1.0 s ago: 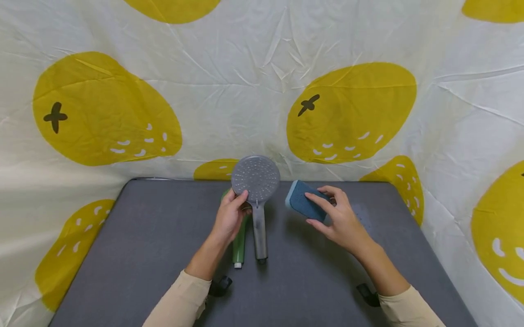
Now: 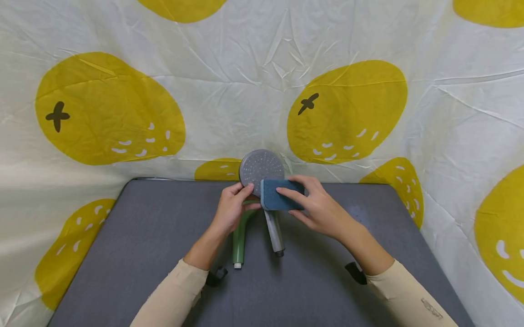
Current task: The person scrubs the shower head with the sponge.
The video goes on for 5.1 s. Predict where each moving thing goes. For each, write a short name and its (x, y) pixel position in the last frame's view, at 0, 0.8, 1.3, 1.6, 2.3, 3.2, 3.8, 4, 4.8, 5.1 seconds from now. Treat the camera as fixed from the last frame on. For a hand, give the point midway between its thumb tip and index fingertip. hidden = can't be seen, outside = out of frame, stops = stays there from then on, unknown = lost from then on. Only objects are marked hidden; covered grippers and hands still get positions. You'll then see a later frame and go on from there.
gray metallic shower head: (264, 189) (265, 180) (264, 179) (264, 179) (260, 179) (262, 185) (257, 183) (257, 185) (258, 188) (251, 184)
blue sponge: (282, 195) (279, 213) (277, 211) (277, 198) (281, 211) (282, 206) (282, 225) (281, 238) (271, 210) (274, 231)
left hand: (261, 185) (260, 172) (261, 172) (261, 173) (255, 171) (255, 176) (250, 173) (252, 173) (255, 179) (248, 172)
right hand: (289, 204) (288, 220) (287, 217) (284, 205) (288, 219) (293, 211) (292, 232) (290, 244) (282, 218) (285, 236)

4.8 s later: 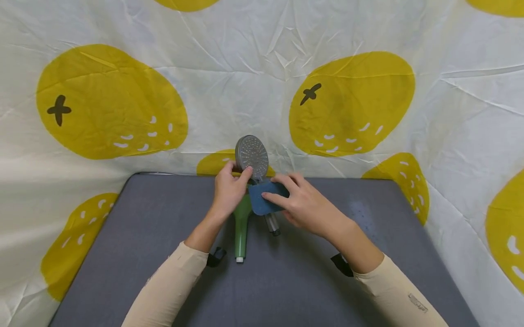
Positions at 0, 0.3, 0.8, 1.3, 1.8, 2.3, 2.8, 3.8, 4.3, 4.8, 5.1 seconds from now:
gray metallic shower head: (256, 176) (250, 172) (251, 164) (250, 169) (250, 167) (241, 164) (245, 165) (240, 164) (239, 167) (236, 170) (242, 169)
blue sponge: (268, 198) (270, 218) (270, 208) (269, 188) (268, 189) (269, 222) (267, 203) (281, 197) (287, 199) (286, 201) (285, 197)
left hand: (254, 167) (248, 161) (240, 153) (238, 154) (237, 151) (226, 150) (230, 150) (228, 154) (235, 155) (249, 160) (247, 155)
right hand: (278, 206) (281, 224) (282, 216) (277, 195) (276, 192) (278, 222) (275, 206) (290, 202) (296, 205) (295, 207) (294, 202)

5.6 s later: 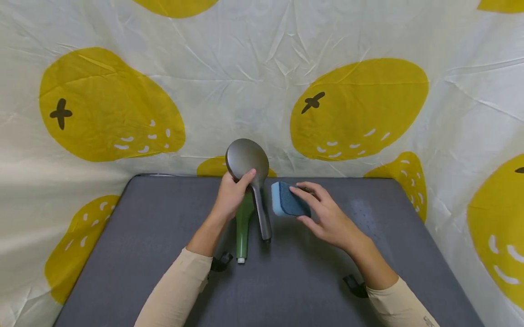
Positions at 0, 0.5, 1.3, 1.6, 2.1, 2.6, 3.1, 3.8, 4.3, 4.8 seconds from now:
blue sponge: (289, 200) (284, 192) (279, 229) (278, 226) (280, 191) (279, 200) (282, 222) (278, 184) (281, 204) (285, 220)
left hand: (257, 165) (264, 170) (249, 160) (249, 160) (254, 165) (250, 162) (242, 159) (252, 166) (246, 161) (235, 161)
right hand: (299, 206) (293, 196) (290, 230) (290, 230) (288, 197) (289, 204) (293, 227) (287, 190) (290, 209) (295, 224)

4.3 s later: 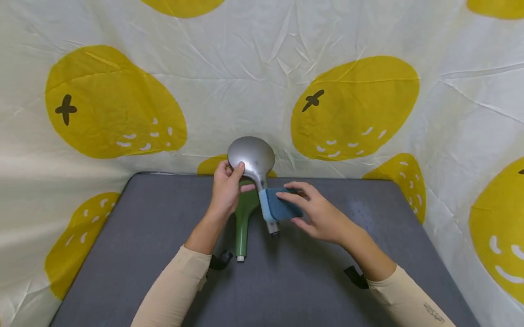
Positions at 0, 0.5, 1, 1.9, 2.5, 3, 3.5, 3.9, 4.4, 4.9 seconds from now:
gray metallic shower head: (258, 175) (251, 174) (247, 170) (246, 169) (245, 167) (244, 165) (242, 164) (248, 174) (267, 191) (278, 205)
blue sponge: (280, 204) (285, 220) (287, 207) (288, 207) (293, 211) (298, 203) (293, 209) (310, 217) (334, 209) (346, 206)
left hand: (246, 162) (235, 161) (232, 159) (228, 159) (227, 159) (226, 157) (224, 157) (232, 164) (256, 179) (271, 193)
right hand: (290, 209) (295, 224) (298, 213) (297, 213) (301, 215) (308, 211) (305, 216) (320, 225) (344, 215) (354, 211)

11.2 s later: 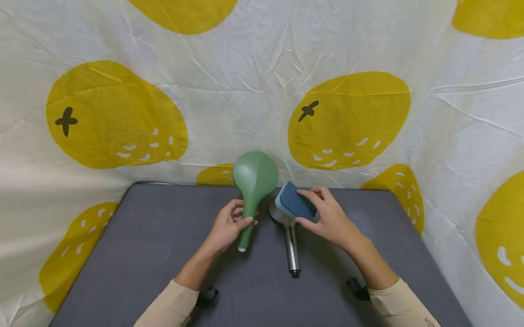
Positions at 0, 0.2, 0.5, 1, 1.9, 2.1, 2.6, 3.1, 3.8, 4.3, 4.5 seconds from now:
green shower head: (252, 193) (256, 190) (264, 187) (279, 187) (290, 198) (289, 200) (280, 199) (282, 202) (282, 202) (272, 194) (272, 193)
blue sponge: (296, 203) (293, 199) (280, 200) (280, 194) (304, 159) (300, 163) (279, 200) (286, 185) (304, 161) (285, 203) (283, 208)
left hand: (257, 213) (261, 212) (270, 212) (283, 214) (288, 222) (288, 223) (285, 223) (284, 221) (282, 222) (278, 216) (278, 216)
right hand: (302, 207) (301, 205) (287, 205) (285, 204) (308, 162) (304, 169) (284, 209) (290, 192) (309, 166) (290, 211) (288, 216)

